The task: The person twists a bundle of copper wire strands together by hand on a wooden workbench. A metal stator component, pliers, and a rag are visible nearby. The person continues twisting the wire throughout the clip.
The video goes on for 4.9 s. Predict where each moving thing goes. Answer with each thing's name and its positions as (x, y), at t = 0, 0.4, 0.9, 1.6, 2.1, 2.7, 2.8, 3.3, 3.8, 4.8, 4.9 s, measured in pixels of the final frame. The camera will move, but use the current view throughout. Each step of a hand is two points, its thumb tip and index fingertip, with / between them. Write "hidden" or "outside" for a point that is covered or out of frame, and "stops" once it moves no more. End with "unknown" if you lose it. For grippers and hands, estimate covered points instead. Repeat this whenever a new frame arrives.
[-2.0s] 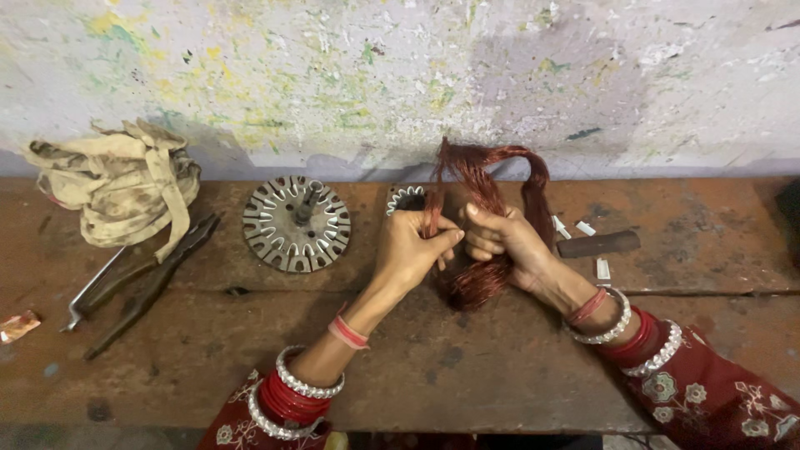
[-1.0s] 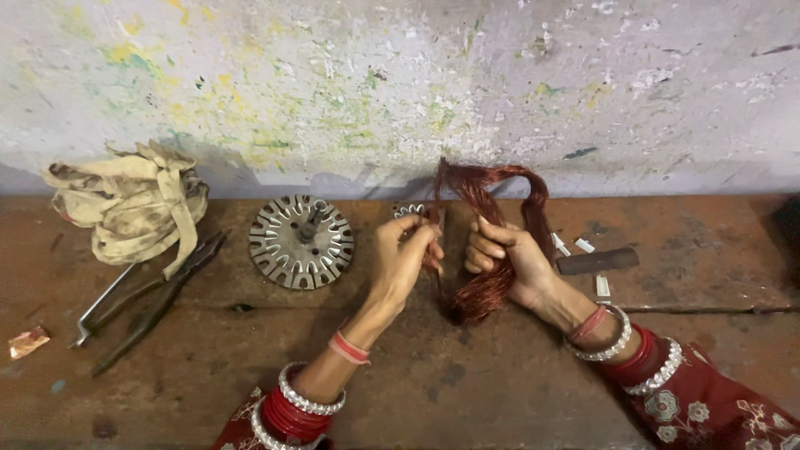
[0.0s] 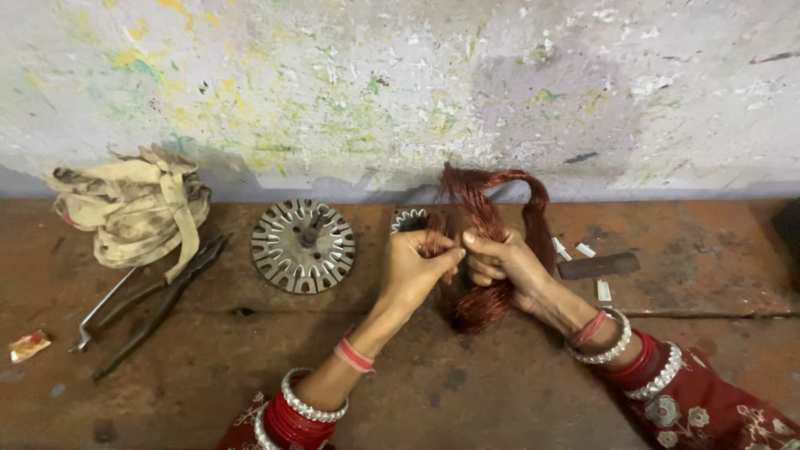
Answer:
right hand: (469, 235)/(470, 245) (476, 228)/(471, 243) (471, 233)/(481, 247) (467, 238)/(466, 242) (465, 237)/(478, 246) (480, 225)/(489, 246) (480, 224)/(486, 243) (472, 230)/(481, 244) (476, 228)/(488, 245) (484, 221)/(476, 235) (484, 221)/(478, 237)

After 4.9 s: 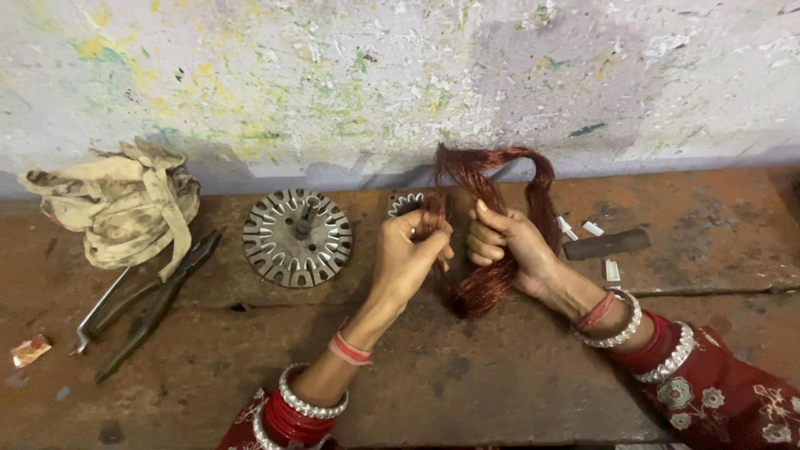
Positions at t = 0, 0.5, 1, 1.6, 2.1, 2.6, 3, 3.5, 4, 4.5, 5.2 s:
left hand: (446, 232)/(450, 232) (455, 235)/(455, 240) (454, 233)/(457, 235) (452, 234)/(454, 236) (448, 229)/(450, 231) (444, 226)/(450, 231) (438, 233)/(449, 232) (439, 228)/(444, 230) (451, 238)/(447, 216) stops
right hand: (483, 203)/(476, 221) (467, 219)/(459, 223) (468, 217)/(481, 228) (471, 212)/(466, 224) (475, 212)/(474, 225) (484, 208)/(470, 215) (488, 207)/(476, 215) (489, 199)/(478, 214) (470, 216)/(468, 223) (466, 217)/(478, 230) (475, 209)/(476, 225)

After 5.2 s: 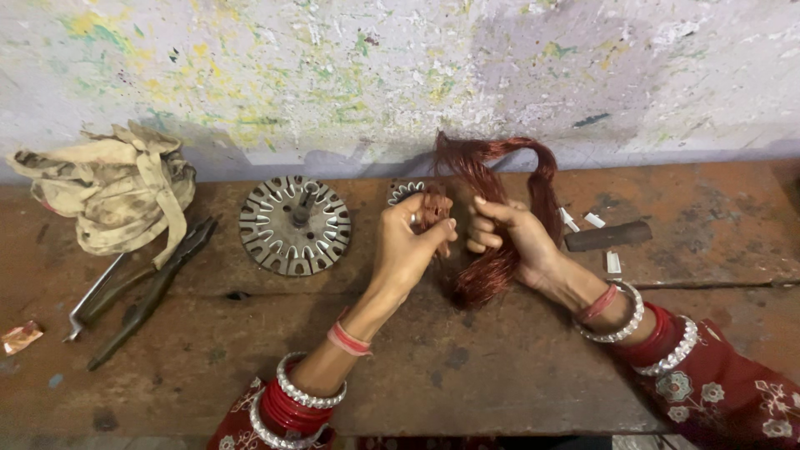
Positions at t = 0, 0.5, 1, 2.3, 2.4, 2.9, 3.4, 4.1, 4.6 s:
left hand: (451, 223)/(449, 207) (443, 210)/(446, 212) (456, 231)/(454, 228) (453, 225)/(453, 222) (454, 228)/(453, 221) (446, 221)/(449, 215) (445, 227)/(449, 214) (463, 235)/(454, 204) (463, 234)/(453, 203)
right hand: (478, 199)/(478, 215) (487, 191)/(484, 213) (467, 214)/(460, 217) (475, 204)/(473, 218) (477, 204)/(475, 218) (487, 200)/(479, 216) (486, 195)/(484, 212) (467, 213)/(465, 219) (467, 212)/(470, 219)

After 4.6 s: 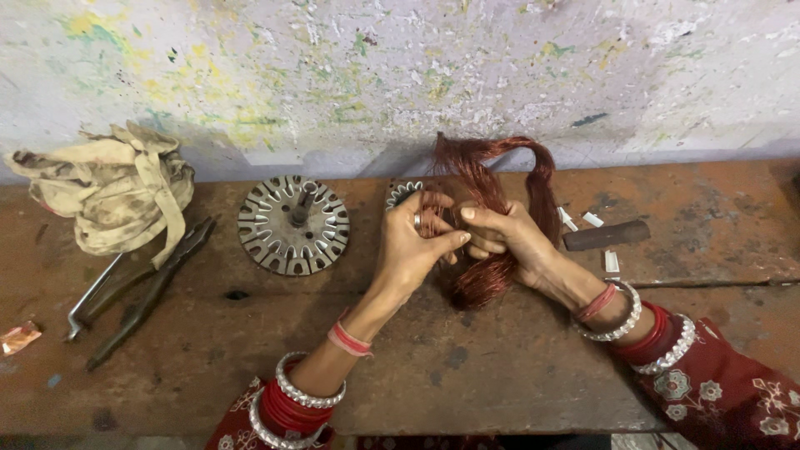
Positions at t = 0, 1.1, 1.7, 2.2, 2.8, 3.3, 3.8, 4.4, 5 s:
right hand: (467, 211)/(469, 217) (468, 214)/(463, 216) (469, 211)/(469, 223) (477, 196)/(479, 216) (472, 207)/(467, 218) (475, 201)/(474, 216) (471, 204)/(486, 218) (471, 210)/(487, 220) (486, 201)/(478, 212)

